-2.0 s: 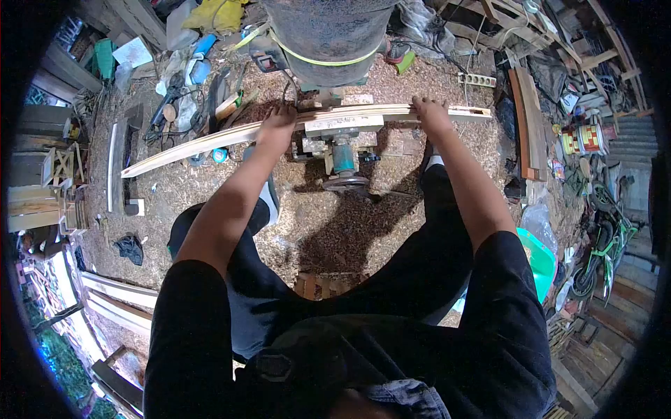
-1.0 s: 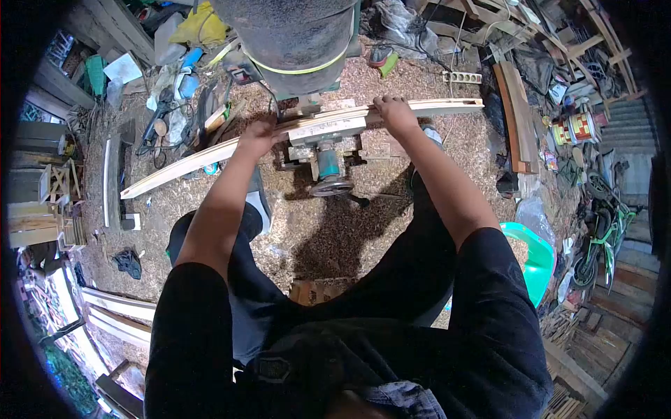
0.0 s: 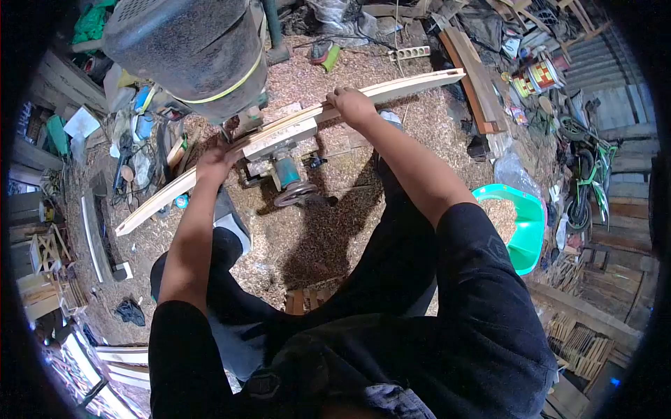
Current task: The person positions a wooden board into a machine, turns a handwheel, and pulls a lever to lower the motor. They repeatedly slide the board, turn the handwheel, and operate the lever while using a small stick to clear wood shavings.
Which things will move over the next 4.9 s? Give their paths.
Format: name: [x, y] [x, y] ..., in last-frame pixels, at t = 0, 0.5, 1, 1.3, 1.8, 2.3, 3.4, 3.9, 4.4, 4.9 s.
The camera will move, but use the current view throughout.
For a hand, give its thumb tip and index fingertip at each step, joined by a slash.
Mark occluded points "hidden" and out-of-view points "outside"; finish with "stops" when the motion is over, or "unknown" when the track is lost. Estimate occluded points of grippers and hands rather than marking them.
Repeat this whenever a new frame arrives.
long pale wooden board: [288, 120] [302, 117] [319, 115] [310, 117] [304, 119] [305, 119] [337, 111] [345, 109] [346, 110] [361, 107]
left hand: [236, 157]/[227, 156] [235, 156]/[222, 142] [235, 166]/[225, 161] [223, 163]/[217, 164] [219, 161]/[216, 161] [218, 166]/[211, 162] [270, 168]/[270, 146] [272, 173]/[265, 149] [274, 178]/[266, 150] [275, 178]/[266, 150]
right hand: [343, 111]/[332, 101] [373, 102]/[364, 95] [395, 97]/[389, 93] [388, 102]/[384, 92] [325, 119]/[317, 110] [347, 109]/[340, 100] [321, 122]/[315, 110] [332, 114]/[326, 103] [345, 118]/[340, 100] [343, 111]/[338, 104]

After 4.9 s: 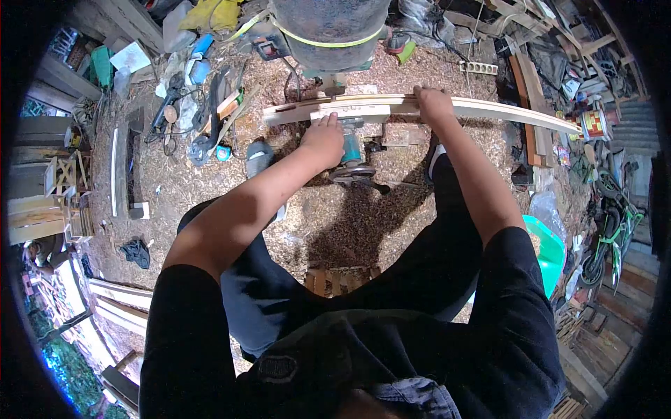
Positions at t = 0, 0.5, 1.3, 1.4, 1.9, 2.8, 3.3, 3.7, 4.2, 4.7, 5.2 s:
long pale wooden board: [435, 106] [446, 105] [458, 107] [458, 106] [457, 106] [456, 105] [456, 107] [456, 107] [456, 107] [460, 110] [464, 112]
short lever with black ball knob: [383, 189] [383, 189] [383, 189] [383, 189] [383, 189] [383, 189] [383, 189] [383, 189] [379, 193] [366, 194] [361, 194]
right hand: [419, 105]/[415, 97] [409, 107]/[407, 95] [411, 108]/[405, 97] [412, 104]/[406, 97] [409, 109]/[406, 96] [391, 122]/[385, 119] [383, 130]/[387, 116] [389, 163]/[382, 156] [377, 198]/[387, 201] [358, 198]/[369, 196] [350, 198]/[361, 195]

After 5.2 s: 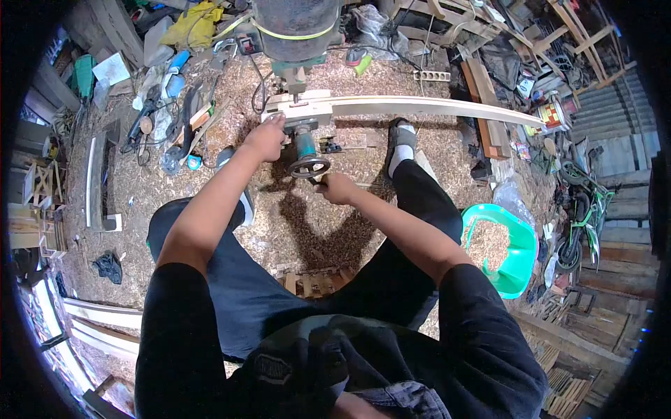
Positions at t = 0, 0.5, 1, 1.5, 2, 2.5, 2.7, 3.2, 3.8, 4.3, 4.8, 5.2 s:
left hand: [275, 144]/[277, 140] [273, 146]/[277, 138] [278, 150]/[278, 142] [313, 182]/[300, 150] [290, 176]/[293, 184] [283, 150]/[285, 165] [288, 152]/[293, 165] [290, 153]/[294, 166] [296, 153]/[301, 165] [296, 154]/[300, 165] [291, 154]/[300, 166] [292, 155]/[292, 166]
right hand: [313, 189]/[323, 188] [313, 190]/[326, 195] [318, 184]/[326, 181] [328, 175]/[332, 170] [321, 154]/[331, 151] [322, 131]/[314, 155] [318, 149]/[325, 161] [315, 147]/[321, 150] [314, 157]/[323, 168] [309, 154]/[320, 154] [312, 152]/[326, 156] [313, 146]/[319, 158]

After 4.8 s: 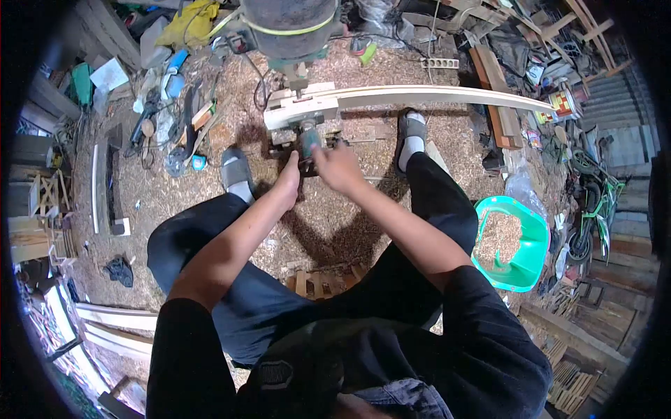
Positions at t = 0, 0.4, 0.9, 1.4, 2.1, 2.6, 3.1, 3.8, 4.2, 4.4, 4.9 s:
small thin stick: hidden hidden hidden hidden hidden [357, 102] [368, 111] [374, 109] [359, 108] hidden hidden
left hand: [296, 152]/[307, 164] [297, 153]/[298, 163] [301, 154]/[301, 164] [303, 152]/[298, 164] [310, 150]/[316, 166] [309, 150]/[305, 161] [319, 152]/[299, 161] [343, 160]/[310, 155] [305, 159]/[291, 158] [266, 141]/[271, 146] [271, 148]/[268, 159]
right hand: [318, 151]/[332, 153] [318, 145]/[326, 155] [320, 158]/[327, 160] [315, 159]/[331, 159] [339, 131]/[343, 132] [361, 104]/[359, 107] [365, 113]/[365, 111] [370, 111]/[369, 107] [359, 112]/[360, 112] [337, 131]/[331, 142] [335, 131]/[349, 140]

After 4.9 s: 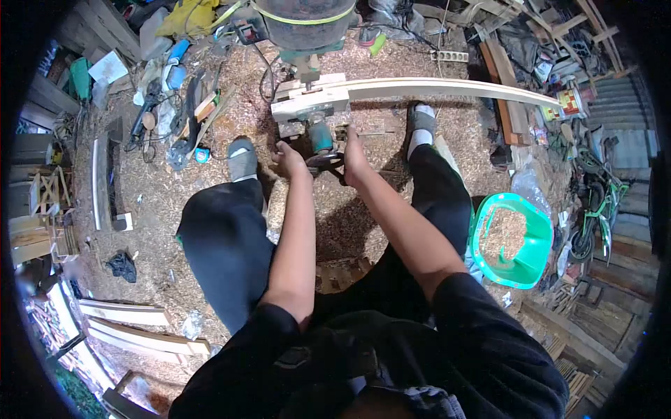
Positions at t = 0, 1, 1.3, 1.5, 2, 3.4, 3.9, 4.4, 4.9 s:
left hand: [278, 142]/[275, 152] [292, 138]/[286, 132] [293, 135]/[280, 144] [294, 133]/[276, 137] [298, 139]/[282, 142] [227, 30]/[186, 41] [260, 39]/[184, 2] [187, 23]/[189, 30] [156, 53]/[161, 47]
right hand: [347, 125]/[360, 134] [332, 139]/[330, 150] [348, 126]/[335, 139] [340, 129]/[331, 140] [344, 129]/[332, 137] [333, 134]/[337, 138] [332, 135]/[335, 135] [334, 136]/[334, 141] [336, 132]/[340, 134]

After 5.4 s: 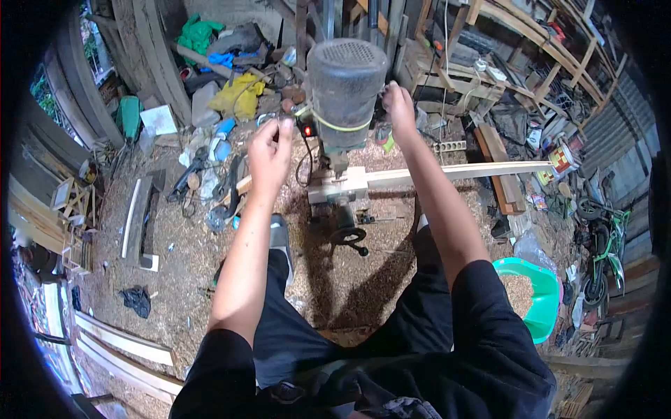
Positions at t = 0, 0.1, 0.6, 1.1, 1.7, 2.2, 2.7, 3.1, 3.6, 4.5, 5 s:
long lever with black grip: [373, 19] [373, 19] [377, 15] [386, 23] [398, 35] [405, 73] [391, 91] [363, 108] [358, 103] stops
dark grey motor with yellow strap: [345, 89] [345, 89] [345, 89] [345, 89] [345, 89] [346, 97] [335, 100] [326, 104] [343, 106] stops
left hand: [289, 124]/[283, 139] [304, 124]/[291, 117] [308, 119]/[293, 102] [317, 128]/[300, 109] [292, 126]/[294, 118] [298, 137]/[297, 155] [359, 275]/[346, 267] [356, 269]/[357, 266] [366, 276]/[361, 267] [354, 264]/[352, 263] [357, 267]/[352, 264]
right hand: [392, 83]/[384, 87] [390, 55]/[379, 59] [396, 25]/[366, 33] [403, 27]/[365, 31] [404, 37]/[375, 53] [420, 68]/[389, 74] [434, 56]/[415, 67] [428, 62]/[420, 79] [430, 113]/[410, 104] [387, 102]/[380, 100] [391, 107]/[386, 104]

